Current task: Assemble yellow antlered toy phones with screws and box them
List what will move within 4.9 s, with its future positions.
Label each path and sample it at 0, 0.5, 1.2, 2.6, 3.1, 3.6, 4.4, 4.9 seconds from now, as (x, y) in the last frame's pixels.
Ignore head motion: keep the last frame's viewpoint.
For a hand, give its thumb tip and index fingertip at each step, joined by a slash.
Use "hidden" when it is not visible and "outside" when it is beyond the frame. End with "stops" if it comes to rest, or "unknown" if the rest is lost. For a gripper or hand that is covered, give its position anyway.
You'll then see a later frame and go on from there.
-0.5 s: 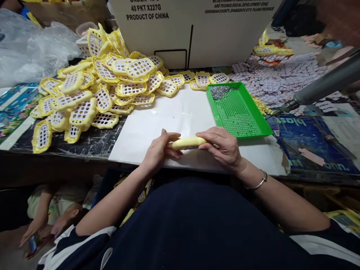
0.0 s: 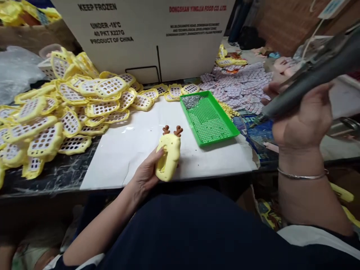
yellow antlered toy phone: (168, 156) (184, 146) (183, 147) (184, 147) (183, 145) (184, 147) stops
grey electric screwdriver: (312, 77) (245, 47) (218, 55) (223, 64) (241, 59) (216, 54) (223, 40) (211, 62)
left hand: (168, 148)/(171, 142) (188, 136)/(186, 132) (185, 136)/(183, 134) (186, 135)/(182, 134) (186, 134)/(184, 134) (186, 134)/(186, 134) (189, 135)/(185, 133) (188, 136)/(185, 133)
right hand: (315, 86)/(285, 77) (218, 70)/(212, 69) (195, 74)/(199, 75) (191, 92)/(193, 88) (204, 80)/(205, 69) (193, 72)/(198, 71) (204, 57)/(206, 58) (186, 86)/(191, 80)

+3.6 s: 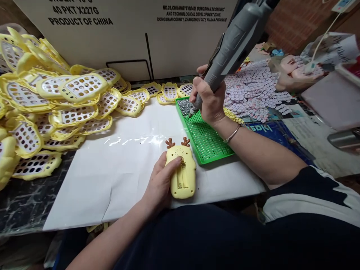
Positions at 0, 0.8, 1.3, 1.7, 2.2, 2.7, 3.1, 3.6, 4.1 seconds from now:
yellow antlered toy phone: (181, 171) (183, 170) (183, 172) (183, 174) (175, 164) (172, 163) (169, 161) stops
grey electric screwdriver: (232, 51) (285, 34) hidden (269, 49) (271, 28) (230, 60) (263, 30) hidden hidden
left hand: (183, 156)/(182, 151) (187, 159)/(182, 151) (186, 160)/(182, 151) (185, 161)/(182, 156) (179, 158)/(176, 146) (175, 158)/(174, 143) (168, 154)/(171, 142) (164, 151)/(166, 140) (170, 155)/(169, 143)
right hand: (193, 76)/(199, 72) (221, 60)/(221, 59) (189, 122)/(195, 98) unknown

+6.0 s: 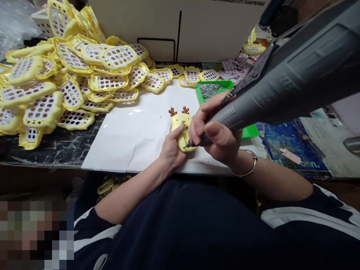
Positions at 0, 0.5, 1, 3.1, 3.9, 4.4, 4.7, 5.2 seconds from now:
yellow antlered toy phone: (183, 131) (185, 132) (153, 154) hidden hidden hidden hidden hidden
yellow phone front shell with keyholes: hidden hidden hidden hidden (154, 86) (163, 105) (188, 135) (185, 156)
yellow phone front shell with keyholes: hidden hidden hidden hidden (159, 98) (170, 105) stops
yellow phone front shell with keyholes: hidden hidden hidden hidden (173, 110) (181, 120) stops
left hand: (186, 125)/(188, 118) (187, 121)/(184, 114) (146, 134)/(161, 138) (171, 98)/(180, 81) (163, 76)/(157, 77) (149, 83)/(160, 80) (174, 115)/(199, 116) (180, 136)/(197, 136)

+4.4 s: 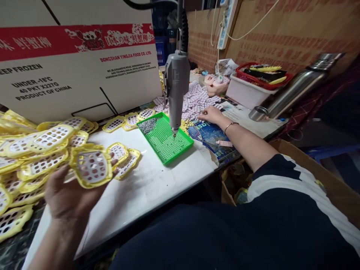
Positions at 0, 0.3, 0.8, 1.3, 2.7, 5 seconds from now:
yellow phone front shell with keyholes: (91, 165) (132, 175) (132, 197) (140, 191) (130, 187) (138, 179)
white rubber keypad: hidden hidden hidden hidden (129, 185) (138, 180)
small yellow button piece: hidden hidden hidden hidden (140, 173) (144, 193)
left hand: (63, 160)/(82, 148) (110, 166)/(135, 154) (118, 182)/(140, 171) (128, 176)/(148, 172) (106, 180)/(127, 164) (122, 161)/(143, 155)
right hand: (198, 117)/(201, 115) (201, 122)/(204, 122) (200, 121)/(203, 122) (197, 124)/(203, 122) (139, 179)/(131, 173) (237, 195)/(235, 190)

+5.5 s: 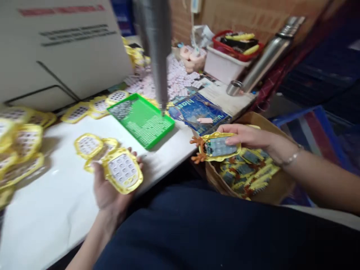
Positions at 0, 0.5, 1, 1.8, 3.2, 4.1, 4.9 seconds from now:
yellow phone front shell with keyholes: (123, 170) (104, 182) (106, 180) (90, 191) (116, 194) (132, 204) (129, 201)
white rubber keypad: (122, 169) (103, 181) (103, 179) hidden hidden hidden hidden
small yellow button piece: (130, 181) (114, 192) hidden hidden hidden hidden hidden
yellow phone back shell with antlers: (218, 146) (119, 163) (101, 173) (93, 183) (115, 190) (132, 199) (130, 197)
left hand: (90, 160)/(117, 145) (72, 176)/(103, 160) (78, 172)/(102, 153) (70, 212)/(100, 161) (101, 182)/(113, 170) (127, 194)/(128, 202) (122, 193)/(130, 183)
right hand: (219, 142)/(215, 141) (122, 168)/(126, 160) (110, 187)/(92, 160) (116, 196)/(76, 181) (99, 177)/(120, 176) (124, 190)/(128, 181) (120, 187)/(128, 176)

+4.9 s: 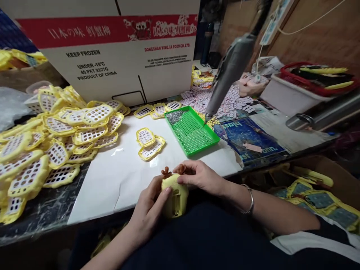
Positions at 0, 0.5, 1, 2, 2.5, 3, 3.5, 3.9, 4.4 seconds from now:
yellow phone front shell with keyholes: (174, 197) (173, 201) (168, 199) (165, 197) (171, 183) (173, 190) (170, 196) (169, 175) (169, 179)
yellow phone back shell with antlers: (175, 194) (174, 198) (168, 196) (166, 192) (174, 183) (175, 189) (170, 192) (171, 173) (169, 180)
left hand: (171, 187)/(174, 181) (173, 184)/(168, 191) (167, 191)/(167, 182) (168, 186)/(167, 182) (174, 195)/(173, 179) (174, 195)/(174, 189) (167, 194)/(166, 184) (168, 182)/(165, 170) (166, 186)/(171, 176)
right hand: (174, 182)/(174, 175) (177, 180)/(175, 182) (172, 184)/(175, 188) (168, 182)/(171, 185) (173, 185)/(173, 163) (170, 186)/(170, 177) (170, 186)/(175, 184) (179, 166)/(179, 157) (167, 184)/(165, 175)

